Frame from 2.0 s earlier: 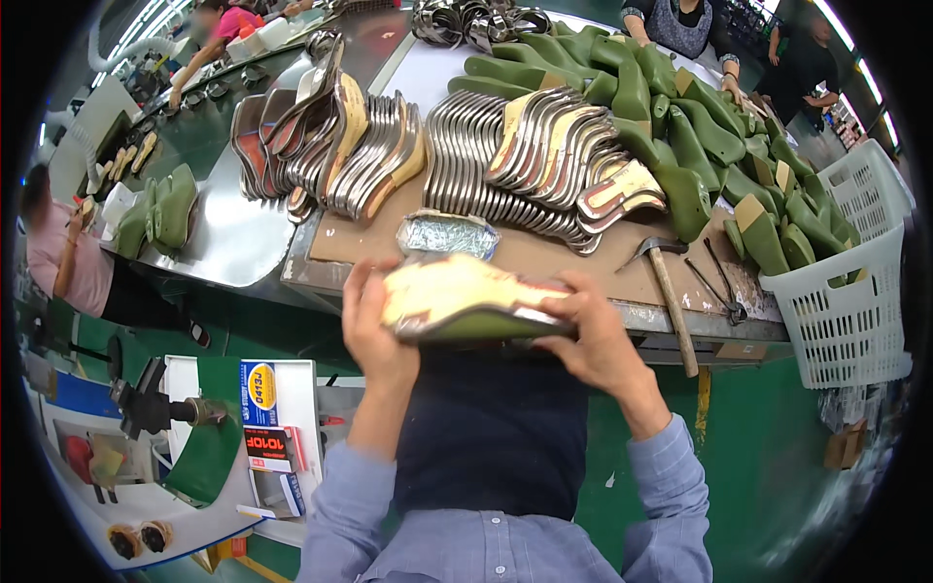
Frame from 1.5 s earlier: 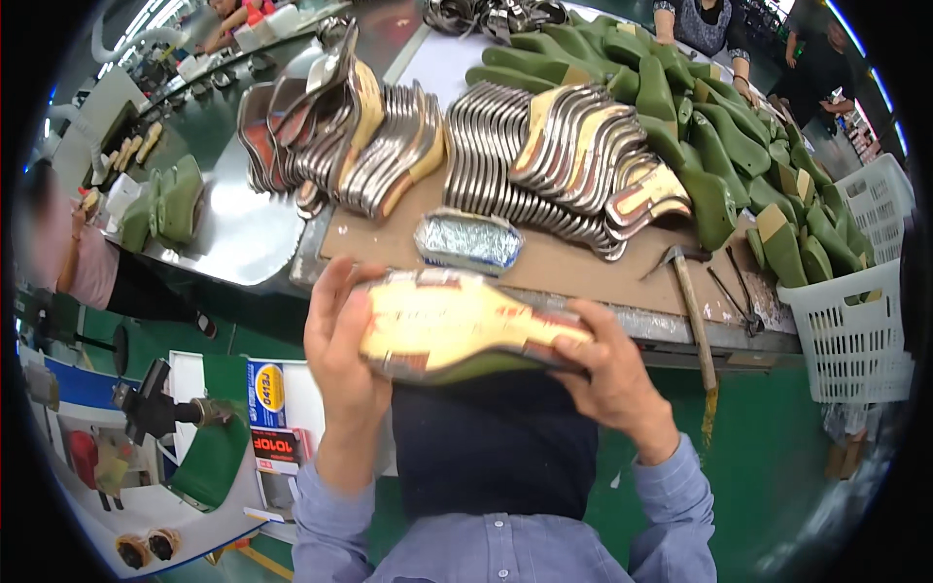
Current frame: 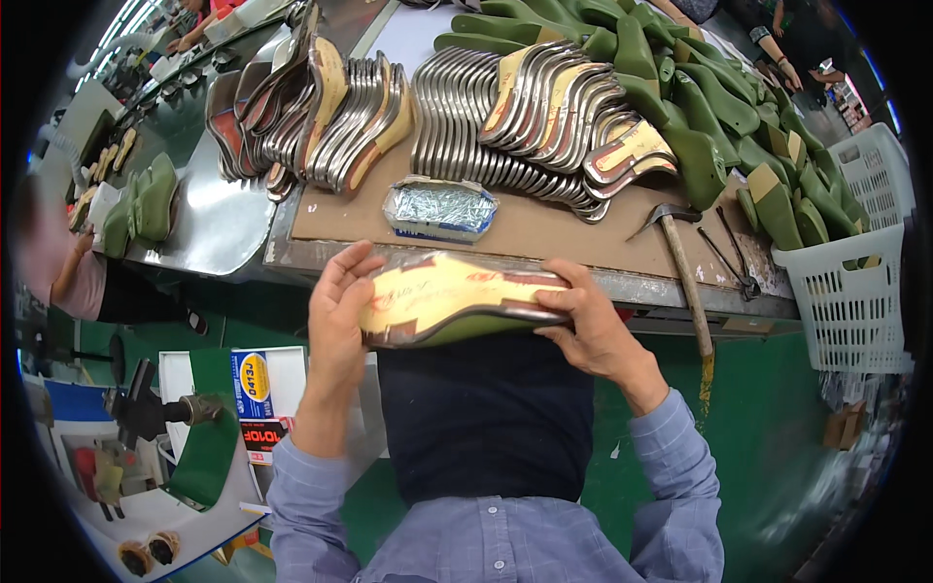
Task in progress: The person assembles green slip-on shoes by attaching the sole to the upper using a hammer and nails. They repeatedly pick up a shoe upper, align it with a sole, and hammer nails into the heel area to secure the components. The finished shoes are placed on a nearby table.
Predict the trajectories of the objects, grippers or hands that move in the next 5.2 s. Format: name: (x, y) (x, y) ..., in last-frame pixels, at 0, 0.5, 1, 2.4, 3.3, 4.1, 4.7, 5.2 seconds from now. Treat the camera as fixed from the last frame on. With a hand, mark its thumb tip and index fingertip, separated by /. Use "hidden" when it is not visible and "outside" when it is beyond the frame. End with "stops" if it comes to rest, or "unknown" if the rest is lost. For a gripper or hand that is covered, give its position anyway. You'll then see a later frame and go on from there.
green shoe last: (469, 328) (462, 328) (478, 324) (517, 320) (549, 316) (488, 319) (521, 320) (153, 202)
yellow and brown insole: (459, 296) (454, 295) (467, 292) (474, 297) (492, 296) (470, 298) (459, 301) hidden
wooden-handled hammer: (685, 273) (685, 273) (685, 273) (664, 332) (684, 317) (799, 270) (630, 290) (682, 275)
left hand: (366, 276)/(369, 245) (437, 208)/(429, 204) (470, 188)/(470, 182) (535, 290)/(533, 283) (518, 327)/(501, 271) (530, 320)/(503, 275) (522, 326)/(498, 277) (151, 228)/(145, 245)
right hand: (538, 334)/(540, 292) (535, 334)/(535, 293) (532, 331)/(549, 280) (663, 379)/(678, 335) (681, 374)/(692, 325) (718, 336)/(739, 287) (653, 343)/(651, 297) (733, 205)/(749, 198)

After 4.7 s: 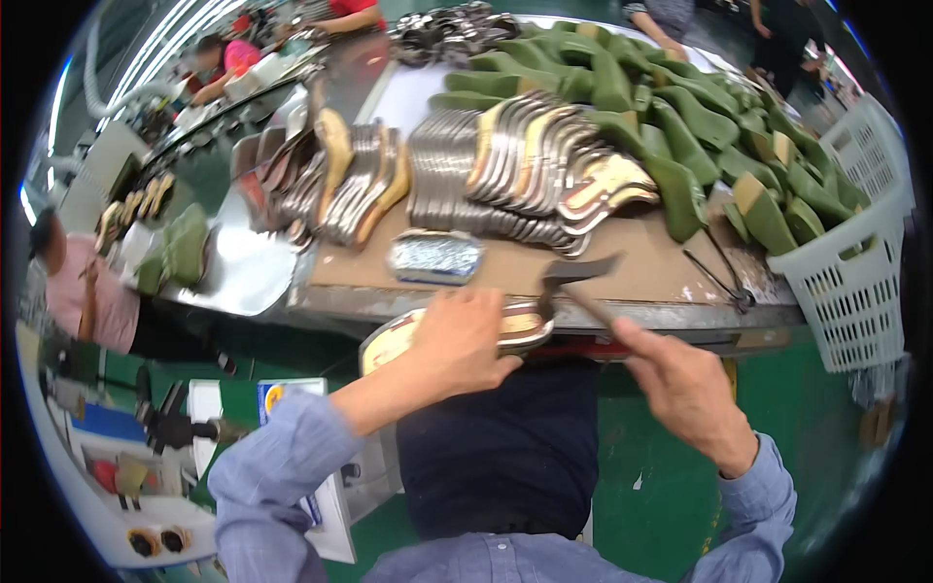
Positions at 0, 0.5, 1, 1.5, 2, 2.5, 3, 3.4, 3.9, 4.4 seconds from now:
green shoe last: (510, 350) (193, 240) (221, 247) (213, 254) stops
wooden-handled hammer: (605, 318) (671, 301) (671, 301) (671, 301) (671, 301) (671, 301) (671, 301) (671, 301) (671, 301) (672, 291)
green shoe last: (678, 194) (678, 194) (692, 183) (754, 207) (651, 265) (467, 263) (464, 362) (462, 308) (475, 307) (461, 340)
yellow and brown insole: hidden hidden hidden (498, 140) (459, 61) (428, 147) (456, 332) (450, 329) (464, 333) (463, 326)
left hand: (514, 356)/(491, 312) (191, 261)/(184, 275) (221, 275)/(202, 279) (509, 169)/(478, 135) (429, 110)/(419, 73) (407, 217)/(485, 189) (380, 317)/(376, 292) (448, 250)/(443, 247) (473, 256)/(481, 256) (518, 321)/(515, 315)
right hand: (633, 366)/(622, 322) (726, 226)/(743, 216) (713, 200)/(708, 205) (757, 296)/(722, 242) (653, 355)/(654, 304) (550, 337)/(526, 278) (528, 357)/(523, 322) (525, 361)/(522, 327) (522, 360)/(520, 326) (678, 328)/(671, 291)

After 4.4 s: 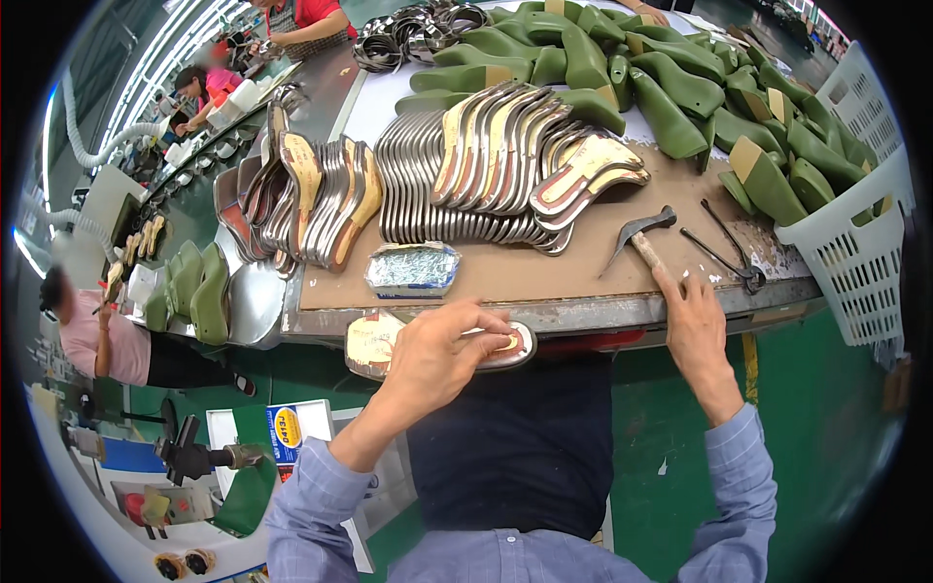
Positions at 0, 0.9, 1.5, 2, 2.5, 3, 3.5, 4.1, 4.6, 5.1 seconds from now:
wooden-handled hammer: (665, 274) (631, 345) (621, 336) (632, 357) (738, 277) (595, 351) (682, 286) (671, 278) (670, 274) (661, 280)
green shoe last: (440, 356) (429, 344) (430, 343) (440, 352) (437, 352) (441, 355) (259, 293) (228, 294) (208, 290) (208, 290)
yellow and brown insole: hidden hidden hidden hidden hidden hidden hidden (241, 215) (234, 226) (249, 150)
left hand: (493, 331)/(490, 325) (506, 336)/(506, 329) (510, 359)/(495, 319) (481, 376)/(476, 325) (487, 375)/(474, 328) (489, 374)/(475, 328) (222, 316)/(217, 277) (231, 318)/(215, 330) (231, 243)/(213, 230) (245, 181)/(246, 175)
right hand: (677, 312)/(664, 274) (643, 390)/(640, 338) (637, 389)/(641, 337) (650, 409)/(651, 359) (686, 362)/(698, 300) (616, 398)/(608, 352) (692, 317)/(689, 281) (685, 311)/(694, 276) stops

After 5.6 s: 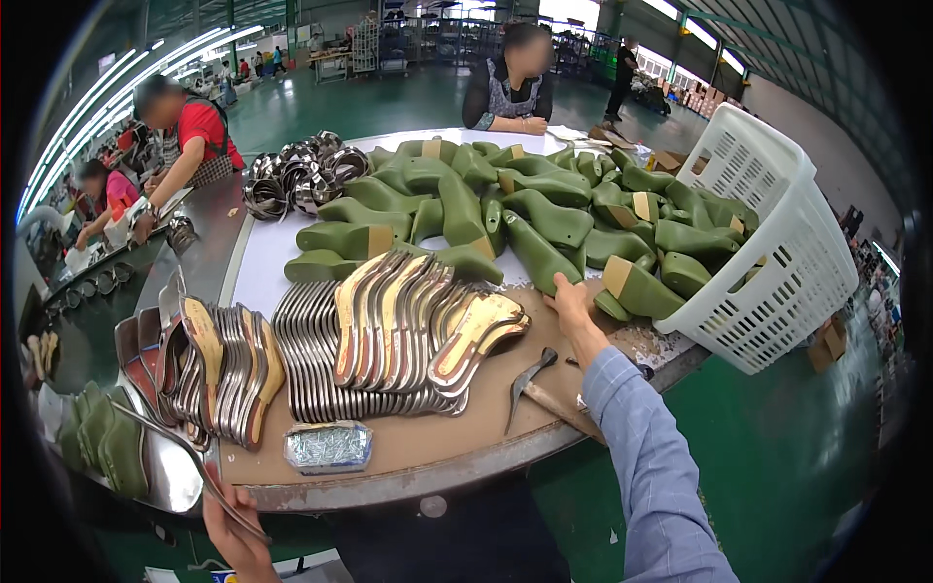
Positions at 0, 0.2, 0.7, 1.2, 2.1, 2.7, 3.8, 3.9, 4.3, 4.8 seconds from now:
yellow and brown insole: (189, 463) (227, 502) (273, 522) (278, 534) (370, 510) (296, 454) (366, 479) (368, 481) (363, 486) (360, 495)
green shoe last: (551, 219) (551, 219) (551, 219) (551, 219) (571, 217) (392, 543) (374, 525) (376, 526) (378, 530) (407, 535)
green shoe last: (542, 255) (547, 268) (546, 248) (550, 290) stops
left hand: (207, 486)/(215, 463) (238, 514)/(237, 496) (273, 531)/(269, 511) (293, 549)/(288, 530) (348, 528)/(340, 500) (347, 522)/(398, 487) (341, 435)/(335, 428) (341, 435)/(335, 428) (328, 423)/(327, 415) (413, 482)/(402, 473)
right hand: (567, 275)/(569, 280) (573, 297)/(558, 306) (581, 214)/(583, 231) (552, 236)/(578, 231) (619, 231)/(609, 242) (475, 555)/(458, 508) (435, 516)/(434, 481) (436, 516)/(434, 481) (433, 519)/(432, 485) (436, 523)/(430, 488)

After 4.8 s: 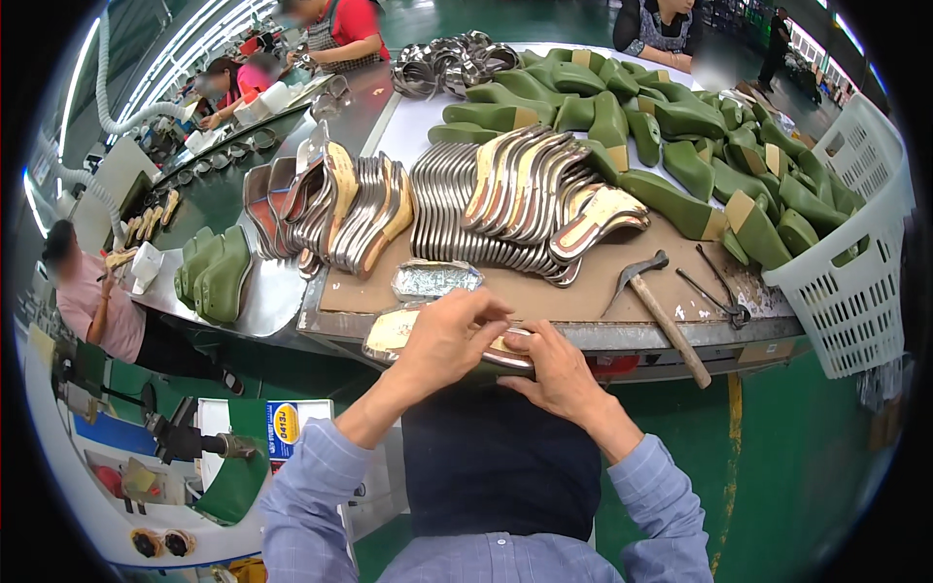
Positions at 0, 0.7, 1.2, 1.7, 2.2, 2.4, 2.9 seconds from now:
wooden-handled hammer: (666, 324) (682, 321) (606, 352) (678, 365) (661, 360) (681, 300) (639, 351)
yellow and brown insole: (445, 338) (456, 347) (460, 346) (472, 343) (465, 346) stops
green shoe last: (478, 370) (458, 366) (461, 366) (475, 363) (465, 363) stops
left hand: (502, 321)/(495, 310) (513, 339)/(508, 335) (523, 346)/(516, 333) (502, 372)/(491, 327) stops
right hand: (507, 383)/(514, 338) (682, 356)/(683, 323) (624, 396)/(619, 360) (670, 414)/(686, 366) (650, 401)/(669, 349) (678, 360)/(693, 301) (624, 399)/(637, 346)

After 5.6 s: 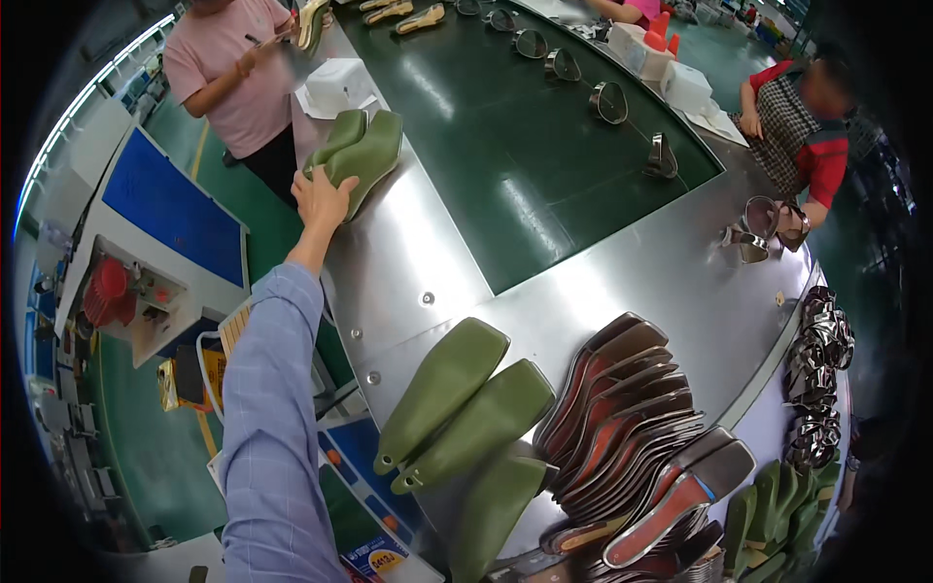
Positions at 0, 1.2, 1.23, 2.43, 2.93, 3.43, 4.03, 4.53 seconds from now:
yellow and brown insole: (678, 496) (678, 496) (678, 496) (678, 477) (692, 582) (690, 567) outside hidden
left hand: (353, 185)/(317, 166) (441, 344)/(400, 303) (463, 411)/(422, 363) (649, 533)/(667, 502) outside outside/(702, 573) outside outside

